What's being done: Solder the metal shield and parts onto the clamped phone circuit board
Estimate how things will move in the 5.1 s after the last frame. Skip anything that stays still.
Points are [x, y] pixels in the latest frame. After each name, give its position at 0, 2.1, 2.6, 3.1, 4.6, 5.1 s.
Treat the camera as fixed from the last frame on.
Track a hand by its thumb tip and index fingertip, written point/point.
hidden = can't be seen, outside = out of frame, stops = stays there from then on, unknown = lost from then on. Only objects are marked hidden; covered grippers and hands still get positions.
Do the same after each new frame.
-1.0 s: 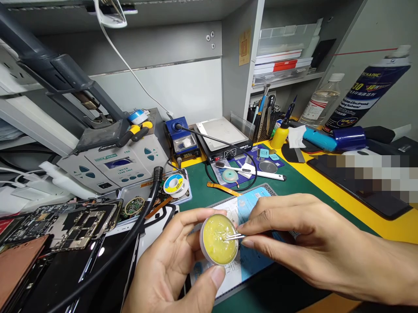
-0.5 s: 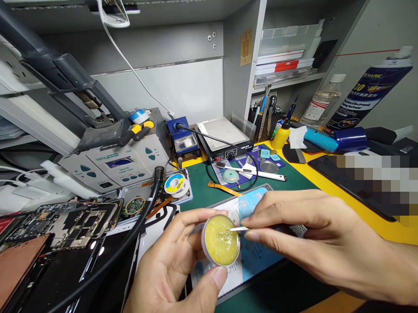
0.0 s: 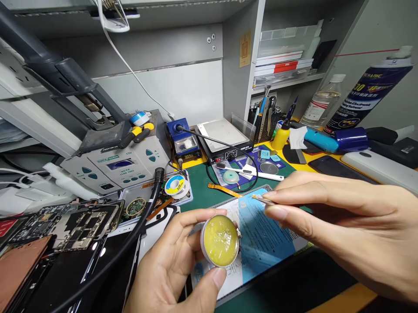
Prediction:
round tin of yellow flux: [220, 241] hidden hidden [217, 243] [189, 246] [191, 246]
metal tweezers: [276, 203] [257, 228] [258, 234] [262, 248] hidden hidden
right hand: [268, 209]/[268, 210] [245, 240]/[223, 233] [252, 248]/[230, 245] [262, 259]/[245, 258] unknown

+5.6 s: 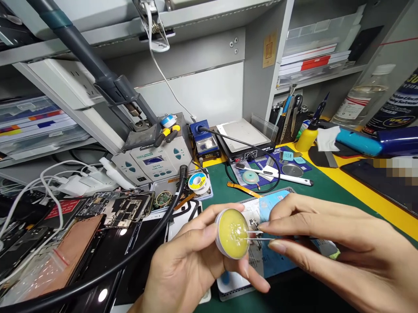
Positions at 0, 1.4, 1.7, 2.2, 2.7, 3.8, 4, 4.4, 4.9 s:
round tin of yellow flux: [233, 234] [241, 235] [241, 235] [240, 235] [240, 234] [240, 226] stops
metal tweezers: [274, 235] [272, 241] [271, 240] [273, 240] [278, 227] [278, 219] [277, 218] [279, 223] [290, 228]
left hand: [216, 222]/[247, 212] [220, 231]/[249, 211] [220, 232]/[249, 210] [224, 229]/[253, 211] [224, 227]/[252, 209] [230, 226]/[239, 202] [230, 225]/[237, 203] [228, 225]/[238, 204] [227, 226]/[238, 205]
right hand: [278, 252]/[261, 240] [276, 245]/[267, 253] [276, 245]/[267, 256] [274, 246]/[269, 256] [274, 233]/[269, 236] [272, 224]/[265, 225] [271, 224]/[264, 229] [272, 216]/[282, 241] [270, 209]/[287, 244]

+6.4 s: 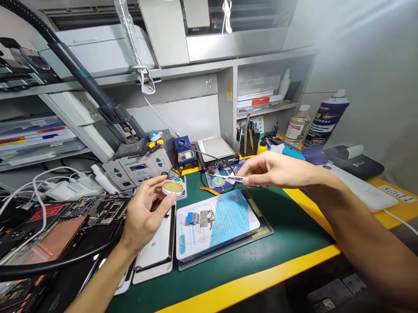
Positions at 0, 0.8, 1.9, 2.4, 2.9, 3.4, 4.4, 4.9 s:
round tin of yellow flux: [173, 188] [181, 180] [189, 191] [193, 193] stops
metal tweezers: [235, 178] [240, 174] [239, 174] [239, 174] [229, 188] [228, 195] [227, 214] [223, 220]
left hand: [175, 192]/[168, 177] [195, 180]/[192, 169] [197, 190]/[196, 178] [168, 166]/[163, 158] [170, 211]/[169, 206] [188, 222]/[190, 214] [186, 228]/[191, 218] [199, 232]/[196, 218]
right hand: [242, 184]/[240, 186] [243, 180]/[245, 182] [241, 181]/[242, 183] [237, 180]/[242, 183] [229, 193]/[228, 194] [226, 198]/[227, 201] [236, 216]/[223, 216] [238, 220]/[221, 221]

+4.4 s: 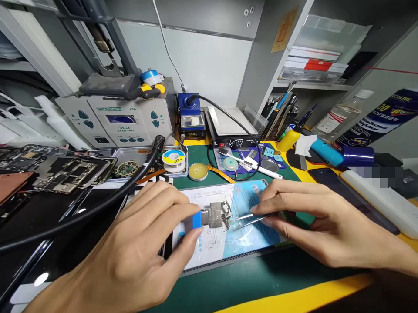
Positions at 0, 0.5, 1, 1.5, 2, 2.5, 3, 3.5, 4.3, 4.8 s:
metal tweezers: [256, 217] [250, 225] [252, 220] [255, 206] [255, 206] [258, 210] [259, 214] [260, 214] [261, 216] [260, 212]
left hand: [191, 226]/[203, 215] [215, 239]/[210, 214] [219, 244]/[214, 216] [191, 227]/[202, 217] [188, 227]/[200, 215] [187, 230]/[199, 217] [187, 229]/[198, 216] [185, 223]/[194, 215] [185, 223]/[191, 212] [186, 225]/[192, 212]
right hand: [269, 221]/[253, 220] [272, 229]/[252, 229] [269, 223]/[252, 221] [261, 216]/[250, 208] [258, 212]/[252, 212] [260, 217]/[252, 212] [264, 222]/[256, 217] [263, 220]/[257, 219] [266, 223]/[259, 220] [263, 217]/[259, 214]

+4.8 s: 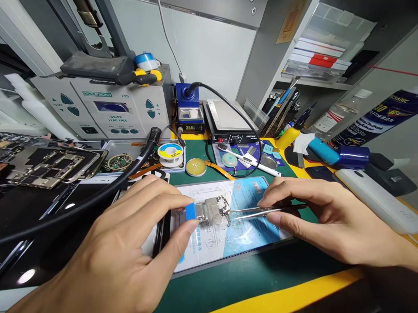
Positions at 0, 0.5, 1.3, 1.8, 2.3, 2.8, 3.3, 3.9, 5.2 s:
metal tweezers: [263, 210] [267, 199] [172, 169] [112, 161] [111, 134] [154, 170] [205, 196] [177, 221] hidden
soldering iron with black grip: [191, 89] [191, 89] [191, 89] [191, 89] [234, 110] [284, 135] [267, 181] [268, 190] [263, 193]
left hand: [184, 224]/[191, 210] [190, 227]/[201, 213] [179, 183]/[191, 193] [78, 117]/[108, 118] [89, 135]/[124, 135] [143, 161]/[155, 164] [202, 196]/[198, 194] [187, 224]/[191, 210] unknown
right hand: [265, 215]/[261, 212] [269, 202]/[263, 202] unknown

